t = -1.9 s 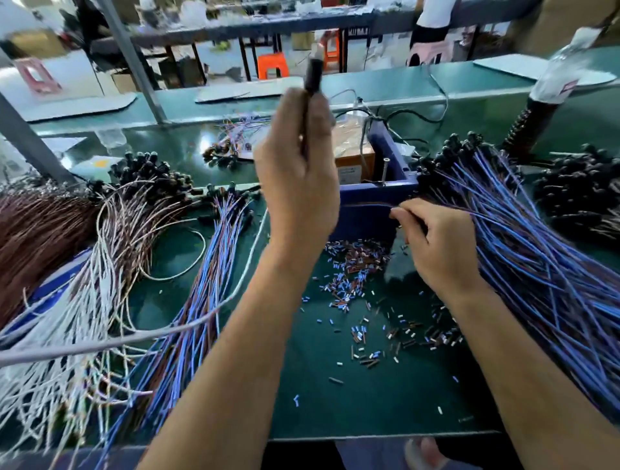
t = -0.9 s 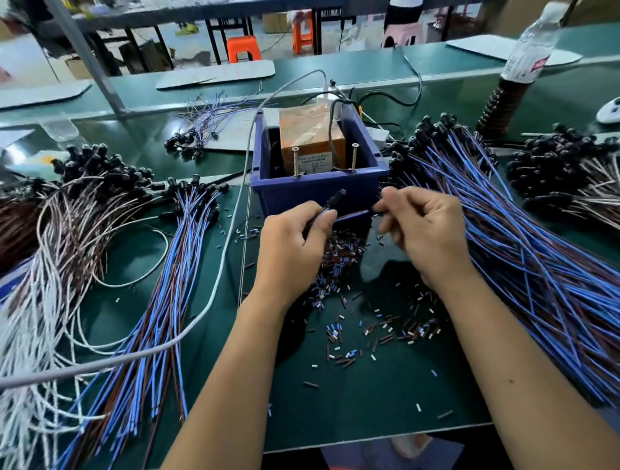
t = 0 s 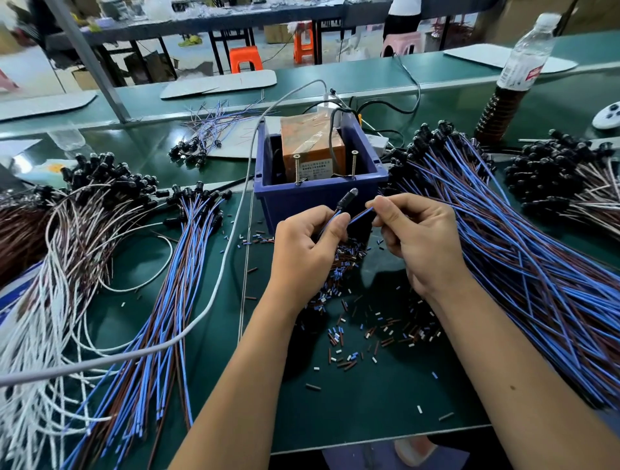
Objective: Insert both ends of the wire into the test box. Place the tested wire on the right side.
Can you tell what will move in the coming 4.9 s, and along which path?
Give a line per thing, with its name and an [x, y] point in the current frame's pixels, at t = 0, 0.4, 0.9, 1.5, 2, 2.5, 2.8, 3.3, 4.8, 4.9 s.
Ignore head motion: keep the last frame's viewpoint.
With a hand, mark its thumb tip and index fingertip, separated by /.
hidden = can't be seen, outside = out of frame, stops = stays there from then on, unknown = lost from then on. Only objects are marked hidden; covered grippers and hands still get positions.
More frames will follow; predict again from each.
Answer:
small bulb with blue and brown wires: [345, 202] [350, 204] [350, 206] [346, 198] [315, 180] [280, 175] [284, 176] [281, 178] outside [482, 35]
left hand: [342, 213]/[338, 241] [344, 216]/[338, 244] [345, 219]/[341, 247] [346, 213]/[350, 226] [318, 198]/[320, 198] [282, 195]/[286, 186] [281, 195]/[283, 189] [278, 199]/[285, 189] [524, 13]/[532, 5] [496, 62]/[496, 64]
right hand: [378, 201]/[370, 208] [376, 200]/[372, 205] [406, 187]/[396, 190] [362, 208]/[356, 211] [375, 193]/[374, 201] [373, 175]/[367, 168] [369, 175]/[363, 168] [371, 177]/[364, 169] outside outside

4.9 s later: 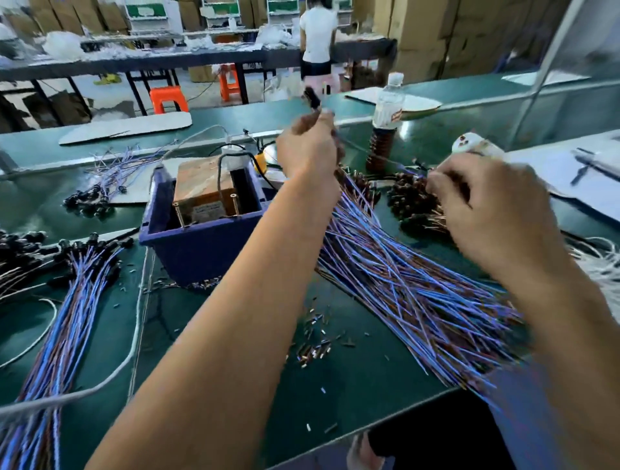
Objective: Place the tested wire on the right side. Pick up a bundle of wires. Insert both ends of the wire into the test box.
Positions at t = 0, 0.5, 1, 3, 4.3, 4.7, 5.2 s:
small bulb with blue and brown wires: [313, 100] [343, 209] hidden hidden hidden hidden hidden
small bulb with blue and brown wires: hidden hidden hidden [214, 194] [231, 261] [226, 259] [202, 251]
left hand: [333, 118]/[333, 119] [326, 212]/[340, 206] [114, 331]/[127, 322] [185, 202]/[197, 204] [217, 271]/[221, 266] [223, 266]/[224, 273] [208, 256]/[214, 270]
right hand: [429, 173]/[433, 182] [384, 235]/[393, 227] [141, 349]/[141, 359] [243, 264]/[240, 271] [249, 255]/[247, 259] [250, 253]/[246, 257] [273, 233]/[270, 239]

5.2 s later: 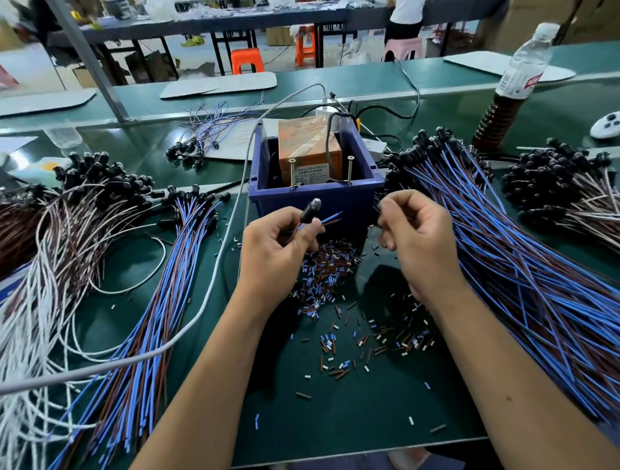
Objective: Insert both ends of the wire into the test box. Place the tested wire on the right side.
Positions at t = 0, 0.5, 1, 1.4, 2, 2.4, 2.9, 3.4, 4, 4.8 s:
small bulb with blue and brown wires: [309, 213] [334, 213] [295, 208] [270, 213] [274, 213] [273, 214] [273, 214] [490, 155] [461, 75] hidden
left hand: [314, 219]/[318, 235] [333, 222]/[338, 228] [290, 201]/[296, 201] [277, 196]/[287, 191] [279, 196]/[291, 190] [280, 198]/[291, 190] [291, 203]/[303, 199] [479, 124]/[497, 130] [461, 88]/[482, 109] [298, 286]/[289, 308]
right hand: [381, 204]/[379, 210] [346, 223]/[345, 219] [373, 199]/[372, 206] [375, 179]/[365, 174] [370, 182]/[359, 179] [370, 183]/[359, 177] [383, 178]/[374, 172] [517, 140]/[518, 128] outside [310, 259]/[320, 268]

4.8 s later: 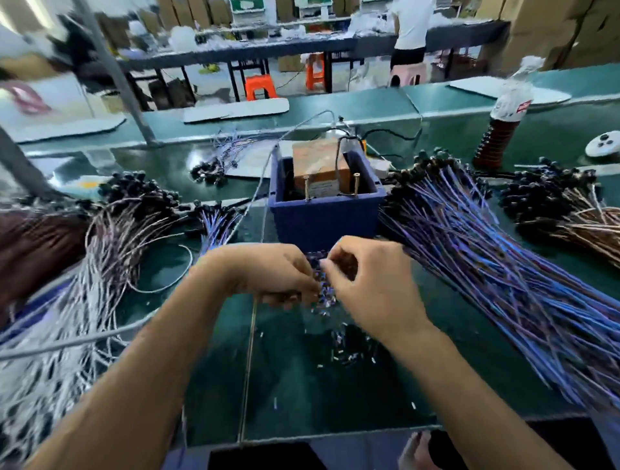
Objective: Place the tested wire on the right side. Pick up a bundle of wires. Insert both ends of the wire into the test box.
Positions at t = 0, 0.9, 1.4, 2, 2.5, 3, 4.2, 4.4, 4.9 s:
small bulb with blue and brown wires: hidden hidden [205, 82] [344, 146] [336, 247] [340, 248] [318, 235] [328, 235] [346, 239]
left hand: [312, 287]/[304, 307] [227, 231]/[224, 231] [205, 98]/[211, 102] [353, 177]/[336, 181] [336, 223]/[333, 235] [341, 236]/[340, 243] [331, 229]/[336, 247] [341, 227]/[344, 242] [349, 238]/[352, 227]
right hand: [323, 262]/[332, 270] [236, 247]/[237, 259] [224, 203]/[207, 221] [370, 225]/[369, 223] [367, 224]/[367, 226] [367, 223]/[367, 234] [387, 214]/[386, 226] [354, 230]/[353, 230] [359, 227]/[358, 234]

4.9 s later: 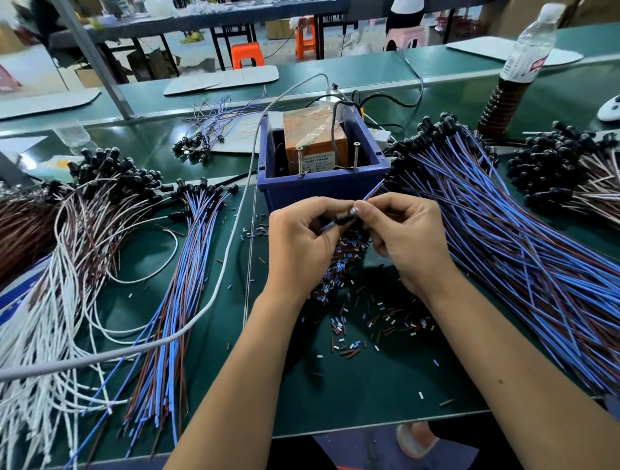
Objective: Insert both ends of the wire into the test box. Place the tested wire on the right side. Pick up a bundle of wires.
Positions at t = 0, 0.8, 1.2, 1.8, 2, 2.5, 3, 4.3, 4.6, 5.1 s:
small bulb with blue and brown wires: [344, 217] [261, 191] [268, 188] [265, 191] [265, 190] [298, 177] [456, 67] hidden hidden hidden
left hand: [347, 216]/[350, 205] [282, 187]/[285, 175] [286, 188]/[289, 175] [284, 189]/[289, 177] [285, 190]/[290, 178] [319, 176]/[324, 163] [479, 78]/[521, 77] [302, 249]/[305, 263] [208, 233]/[212, 240] [205, 217]/[202, 220]
right hand: [357, 204]/[357, 212] [380, 171]/[371, 166] [375, 170]/[368, 158] [375, 170]/[369, 160] [375, 170]/[369, 160] [415, 178]/[408, 165] [531, 146]/[546, 110] [332, 247]/[328, 251] [215, 258]/[221, 254] [217, 251]/[210, 266]

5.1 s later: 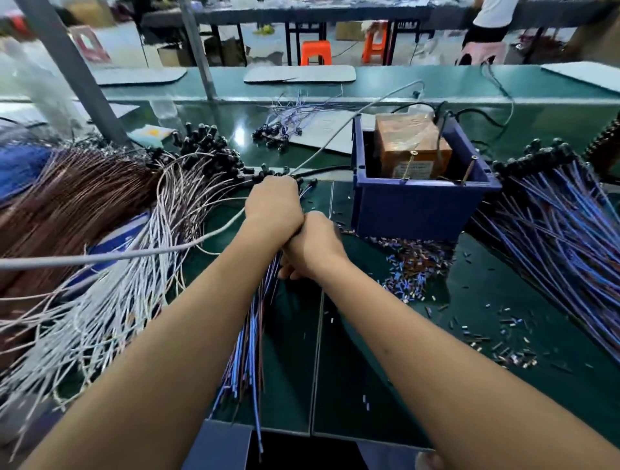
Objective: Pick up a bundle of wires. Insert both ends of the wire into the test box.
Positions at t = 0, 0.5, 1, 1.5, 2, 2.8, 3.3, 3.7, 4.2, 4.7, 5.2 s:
small bulb with blue and brown wires: hidden hidden [291, 200] [308, 136] hidden hidden [406, 205] [451, 209] [414, 231] [447, 257] [462, 269]
left hand: [286, 205]/[285, 207] [288, 182]/[294, 182] [284, 150]/[297, 152] [295, 30]/[283, 46] unknown
right hand: [295, 240]/[286, 253] [273, 220]/[295, 236] [269, 219]/[286, 225] [328, 190]/[313, 216] unknown

